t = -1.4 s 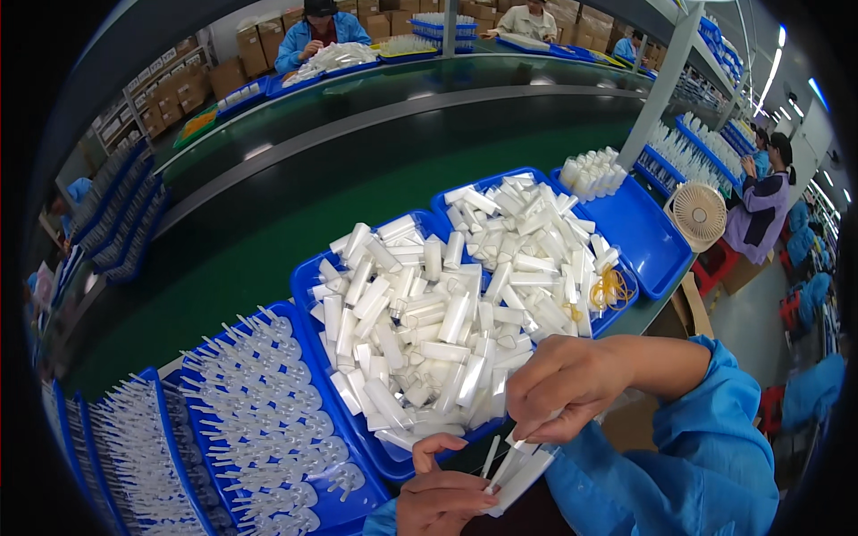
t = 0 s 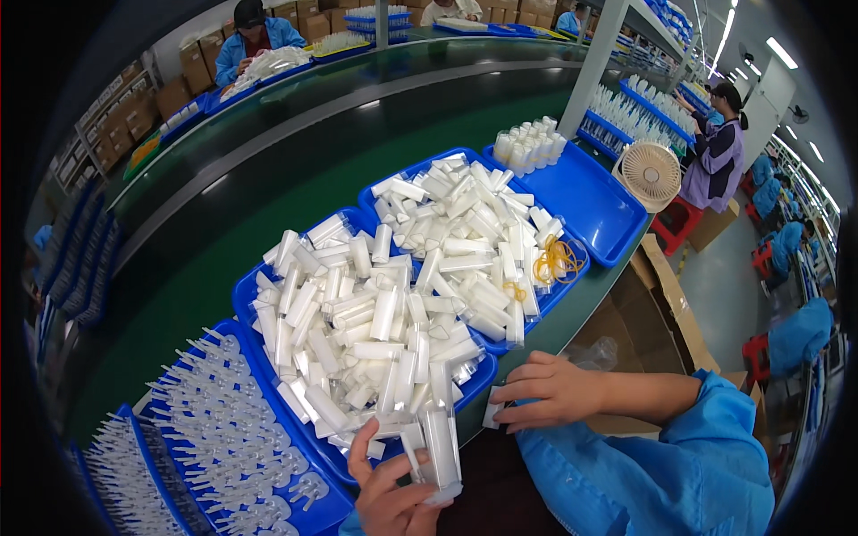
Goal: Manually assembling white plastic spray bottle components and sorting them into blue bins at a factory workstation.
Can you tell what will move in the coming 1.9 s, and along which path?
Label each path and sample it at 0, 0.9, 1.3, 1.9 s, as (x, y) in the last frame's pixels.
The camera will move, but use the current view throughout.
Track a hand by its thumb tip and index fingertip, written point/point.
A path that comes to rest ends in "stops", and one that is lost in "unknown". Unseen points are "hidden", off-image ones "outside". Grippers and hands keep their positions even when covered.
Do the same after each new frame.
bunch of white plastic bottle parts: (434, 453) (464, 440) (472, 438) (466, 443)
small white plastic bottle: (495, 407) (478, 378) (484, 385) (485, 436)
left hand: (451, 489)/(438, 483) (469, 483)/(480, 478) (478, 482)/(485, 477) (489, 485)/(427, 461)
right hand: (518, 422)/(497, 411) (472, 365)/(434, 341) (484, 384)/(441, 347) (483, 446)/(434, 411)

